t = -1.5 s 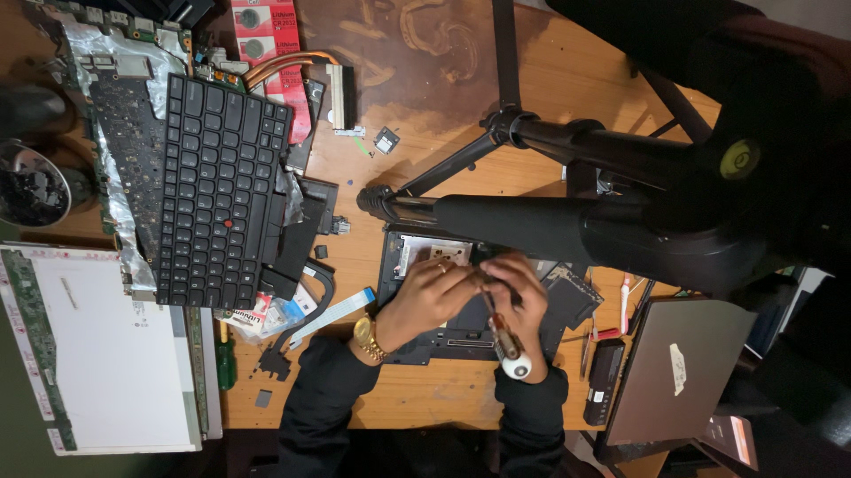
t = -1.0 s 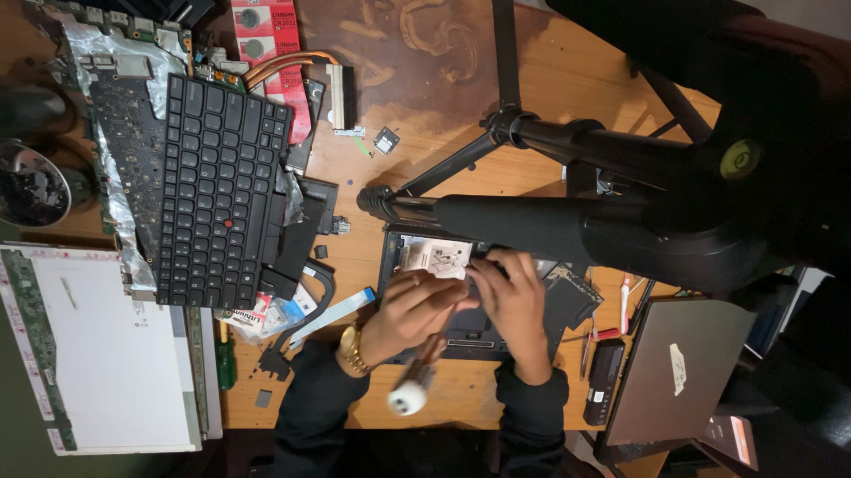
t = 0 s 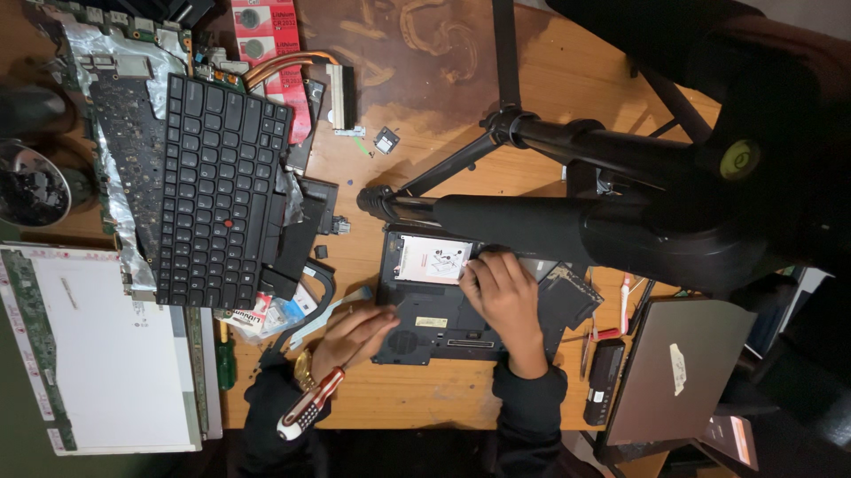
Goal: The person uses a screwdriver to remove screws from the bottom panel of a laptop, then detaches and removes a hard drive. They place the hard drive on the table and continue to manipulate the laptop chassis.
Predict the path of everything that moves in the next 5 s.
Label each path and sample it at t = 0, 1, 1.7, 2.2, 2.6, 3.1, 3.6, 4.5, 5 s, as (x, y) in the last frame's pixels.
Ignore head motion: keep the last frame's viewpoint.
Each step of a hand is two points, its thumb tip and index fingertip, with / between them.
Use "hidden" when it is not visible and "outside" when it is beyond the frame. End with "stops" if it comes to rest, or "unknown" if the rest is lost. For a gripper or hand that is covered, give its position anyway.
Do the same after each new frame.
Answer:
red and white screwdriver: (323, 390) (444, 374) (530, 340) (529, 340) (528, 342) (520, 336) (524, 333) (523, 336) (612, 356)
left hand: (398, 330)/(397, 316) (439, 318)/(450, 313) (472, 285)/(481, 276) (469, 285)/(476, 278) (474, 284)/(483, 277) (477, 284)/(483, 278) (478, 283)/(486, 278) (482, 283)/(475, 284) (459, 283)/(466, 269)
right hand: (469, 267)/(476, 264) (470, 361)/(479, 320) (489, 300)/(494, 294) (489, 298)/(491, 295) (488, 299)/(487, 293) (489, 303)/(490, 290) (491, 307)/(495, 297) (487, 304)/(494, 306) (558, 318)/(571, 309)

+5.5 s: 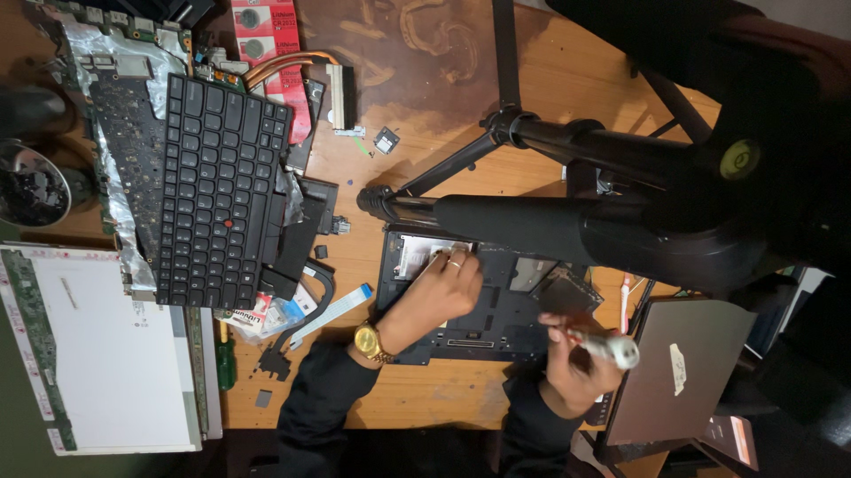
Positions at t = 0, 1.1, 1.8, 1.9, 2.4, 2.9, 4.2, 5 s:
red and white screwdriver: (598, 344) (519, 292) stops
thin metal pry tool: hidden (594, 344) (649, 325) (614, 331) (490, 301) stops
left hand: (459, 285)/(462, 275) (448, 274)/(444, 242) (436, 267)/(442, 246) (437, 267)/(443, 246) (436, 268)/(442, 246) (438, 268)/(442, 248) (481, 300)/(468, 267) (451, 281)/(476, 252)
right hand: (559, 331)/(570, 326) (603, 342)/(612, 345) (645, 347)/(646, 340) (617, 357)/(616, 350) (518, 343)/(510, 320) (524, 325)/(514, 308) (521, 320)/(513, 304) (517, 319)/(508, 304)

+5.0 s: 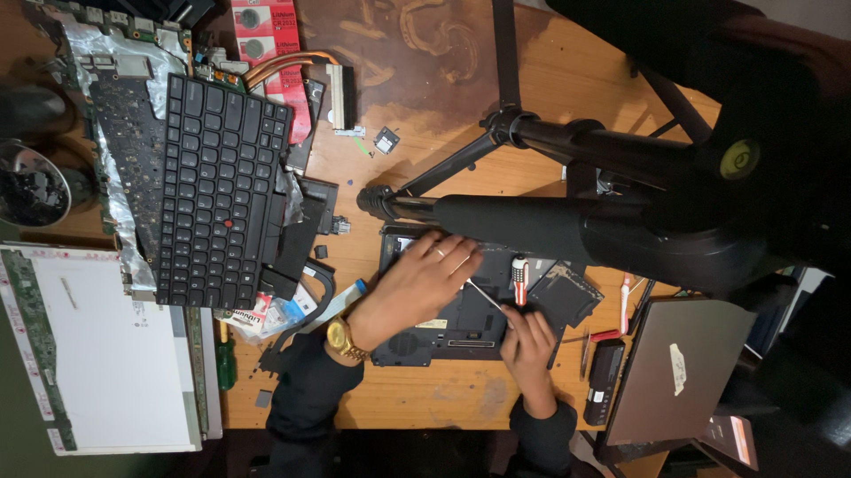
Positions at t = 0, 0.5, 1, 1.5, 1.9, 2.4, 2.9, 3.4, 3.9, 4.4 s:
laptop hard drive: (423, 250) (420, 251) (420, 251) (421, 251) (423, 251) (435, 254) (473, 344) (465, 314) (452, 295) (464, 313)
thin metal pry tool: (491, 299) (496, 296) (500, 294) (507, 294) (508, 294) (517, 295) (534, 334) (548, 358) (562, 384) (575, 382)
left hand: (450, 281)/(476, 252) (458, 288)/(473, 258) (459, 292)/(471, 267) (452, 289)/(471, 267) (454, 288)/(473, 267) (473, 292)/(482, 276) (452, 343)/(501, 329) (442, 288)/(484, 283) (419, 264)/(461, 253) (439, 282)/(476, 278)
right hand: (517, 320)/(507, 304) (520, 315)/(513, 304) (525, 316)/(519, 305) (532, 317)/(525, 305) (533, 317)/(527, 305) (538, 319)/(533, 307) (547, 346)/(560, 330) (545, 367)/(553, 356) (593, 416)/(591, 403) (562, 391)/(562, 380)

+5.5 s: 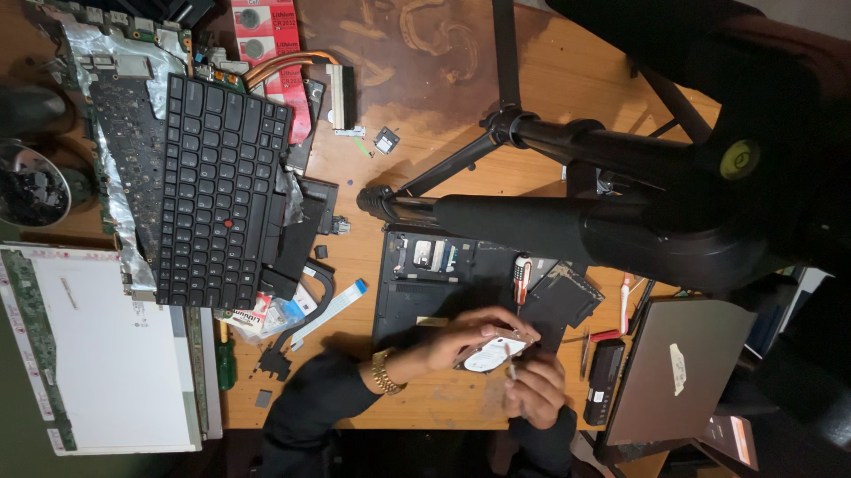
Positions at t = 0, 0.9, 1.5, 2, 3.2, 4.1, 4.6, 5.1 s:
laptop hard drive: (493, 353) (483, 349) (481, 346) (488, 337) (504, 336) (497, 361) (497, 360) (491, 349)
thin metal pry tool: (512, 369) (495, 379) (545, 352) (542, 348) (526, 385) (512, 373) (508, 376) (610, 368)
left hand: (492, 330)/(525, 333) (468, 336)/(509, 335) (468, 326)/(509, 327) (531, 394)/(544, 373) (478, 341)/(528, 327) (478, 361)/(508, 342) (477, 357)/(507, 340) (474, 343)/(507, 338)
right hand: (506, 385)/(506, 378) (491, 418)/(495, 396) (562, 427)/(529, 382) (531, 369)/(530, 353) (528, 439)/(500, 395) (499, 420)/(490, 379) (493, 415)/(488, 378) (589, 356)/(591, 348)

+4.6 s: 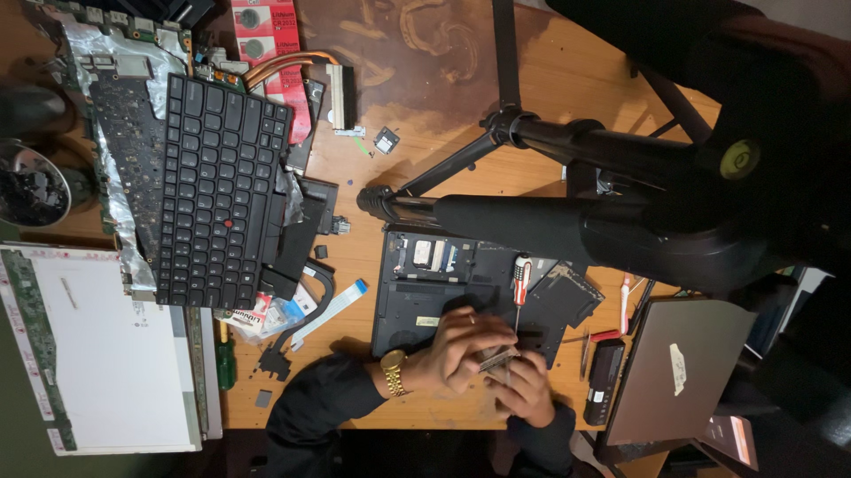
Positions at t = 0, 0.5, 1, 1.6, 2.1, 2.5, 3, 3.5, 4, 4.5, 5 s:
laptop hard drive: (497, 360) (492, 349) (494, 362) (481, 335) (474, 337) (476, 338) (466, 330) (467, 335) (469, 332) (471, 334) (471, 338)
thin metal pry tool: (508, 376) (610, 368) (599, 305) stops
pink and white toothbrush: (625, 303) (625, 303) (624, 300) (604, 353) (513, 345) (505, 349) (499, 346) (502, 349) (495, 352) (506, 352) (506, 350)
left hand: (478, 357)/(507, 340) (474, 343)/(507, 337) (483, 353)/(505, 354) (464, 317)/(497, 316) (441, 352)/(487, 317) (445, 349)/(491, 318) (426, 333)/(485, 321) (428, 344)/(485, 320) (429, 342)/(483, 315) (437, 344)/(483, 317) (441, 353)/(491, 320)
right hand: (493, 414)/(488, 378) (590, 355)/(592, 347) (620, 310)/(636, 301) (598, 363)/(615, 357) (526, 361)/(523, 358) (505, 361)/(506, 356) (501, 357)/(504, 359) (502, 355)/(508, 357) (503, 358)/(509, 361) (515, 361)/(517, 358) (507, 363)/(509, 361)

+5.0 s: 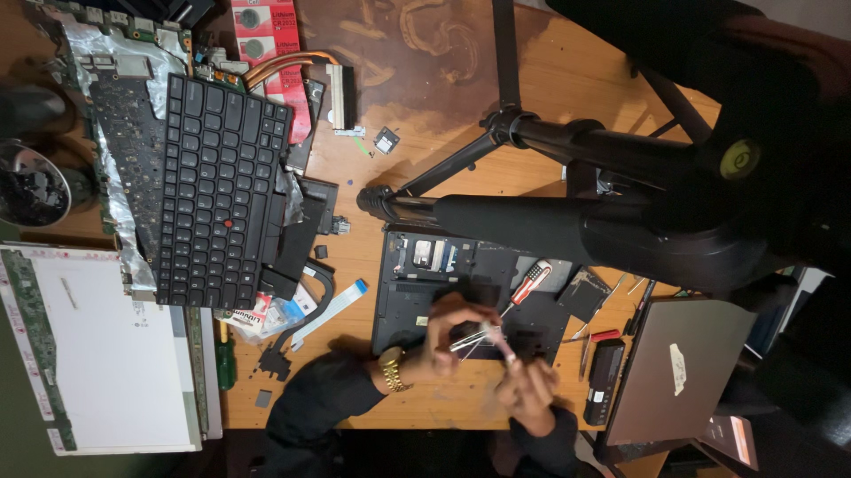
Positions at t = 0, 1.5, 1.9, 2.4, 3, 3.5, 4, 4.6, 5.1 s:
laptop hard drive: (472, 339) (484, 346) (477, 345) (473, 343) (471, 341) (469, 340) (485, 353) (536, 377) (531, 372)
pink and white toothbrush: (507, 351) (493, 368) (502, 371) (510, 370) (478, 381) (645, 334) (627, 308) stops
left hand: (442, 353)/(491, 320) (453, 377)/(494, 332) (449, 368)/(494, 331) (444, 366)/(489, 328) (440, 362)/(489, 323) (437, 355)/(483, 325) (458, 327)/(507, 343) (522, 385)/(537, 369) (517, 393)/(532, 337)
right hand: (508, 363)/(510, 361) (498, 371)/(505, 371) (496, 373)/(501, 370) (508, 382)/(503, 379) (493, 391)/(489, 386) (618, 353)/(633, 336) (496, 376)/(518, 352) (534, 377)/(546, 364) (521, 379)/(545, 387)

